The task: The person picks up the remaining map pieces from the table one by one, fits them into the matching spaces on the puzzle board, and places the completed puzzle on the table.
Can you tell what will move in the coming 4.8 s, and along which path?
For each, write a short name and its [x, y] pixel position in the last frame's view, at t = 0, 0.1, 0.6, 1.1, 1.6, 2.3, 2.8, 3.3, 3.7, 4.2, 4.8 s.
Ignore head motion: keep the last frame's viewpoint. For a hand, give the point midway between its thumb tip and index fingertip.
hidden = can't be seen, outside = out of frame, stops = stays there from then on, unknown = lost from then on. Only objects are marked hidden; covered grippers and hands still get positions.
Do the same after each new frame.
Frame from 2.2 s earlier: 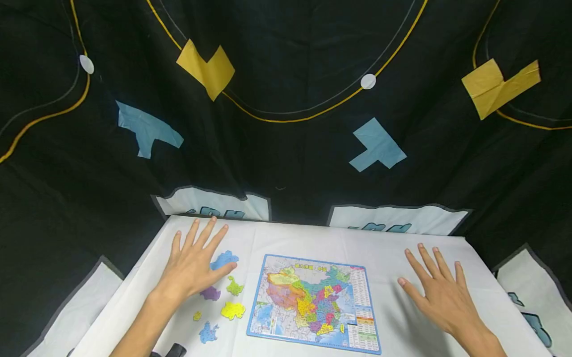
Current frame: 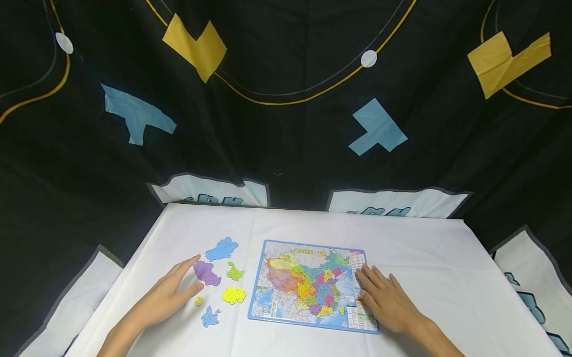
large yellow map piece: [234, 296] [234, 296] [234, 296] [234, 296] [234, 296] [234, 296] [235, 294] [235, 295] [235, 290] [260, 277] [285, 273]
left hand: [198, 268] [198, 269] [197, 265] [197, 260] [219, 277] [227, 290] [228, 290] [228, 293] [230, 290] [254, 277] [278, 271]

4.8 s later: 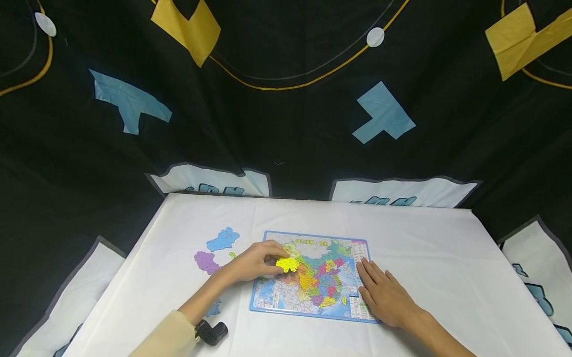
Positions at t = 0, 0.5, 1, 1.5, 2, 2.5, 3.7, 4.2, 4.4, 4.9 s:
large yellow map piece: [287, 265] [297, 266] stops
left hand: [280, 263] [288, 265] [290, 265] [290, 264] [290, 265] [291, 267] stops

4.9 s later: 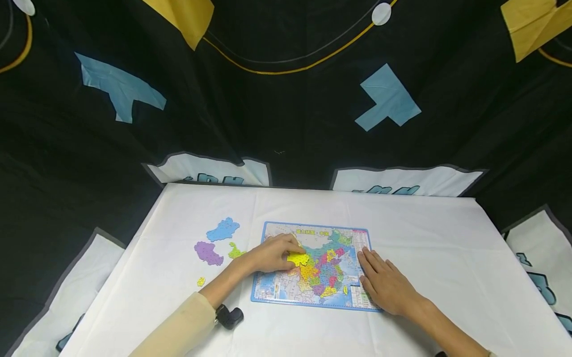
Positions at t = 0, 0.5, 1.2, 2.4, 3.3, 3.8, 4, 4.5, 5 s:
left hand: [295, 259] [295, 260] [296, 259] [296, 260] [297, 260] [293, 255] [285, 245] [236, 220] [212, 225]

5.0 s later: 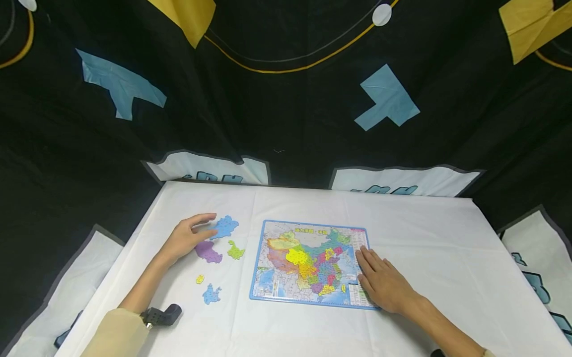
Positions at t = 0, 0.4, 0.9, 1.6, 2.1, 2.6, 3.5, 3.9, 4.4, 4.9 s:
large blue map piece: [224, 227] [224, 227] [222, 228] [224, 228] [224, 224] [251, 221] [280, 237] [282, 240] stops
left hand: [211, 223] [210, 227] [210, 231] [211, 230] [211, 226] [236, 224] [267, 238] stops

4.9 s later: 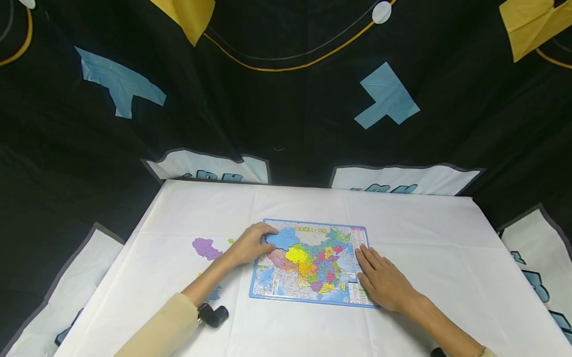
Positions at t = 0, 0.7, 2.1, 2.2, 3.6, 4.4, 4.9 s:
left hand: [270, 238] [270, 240] [270, 241] [270, 242] [206, 223] [198, 244] [198, 246]

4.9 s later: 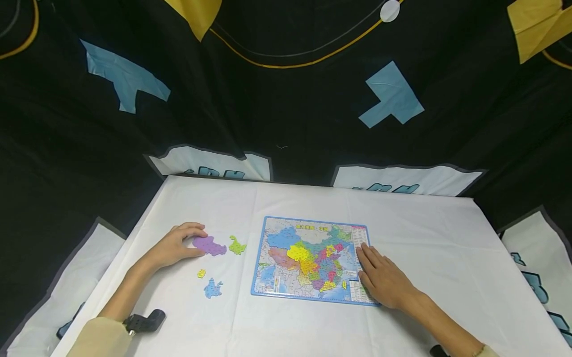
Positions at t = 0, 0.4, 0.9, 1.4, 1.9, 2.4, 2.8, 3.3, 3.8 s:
purple map piece: [209, 246] [210, 240] [246, 240] [276, 250] [282, 255] stops
left hand: [200, 243] [201, 240] [237, 239] [266, 247] [272, 251] [274, 253] stops

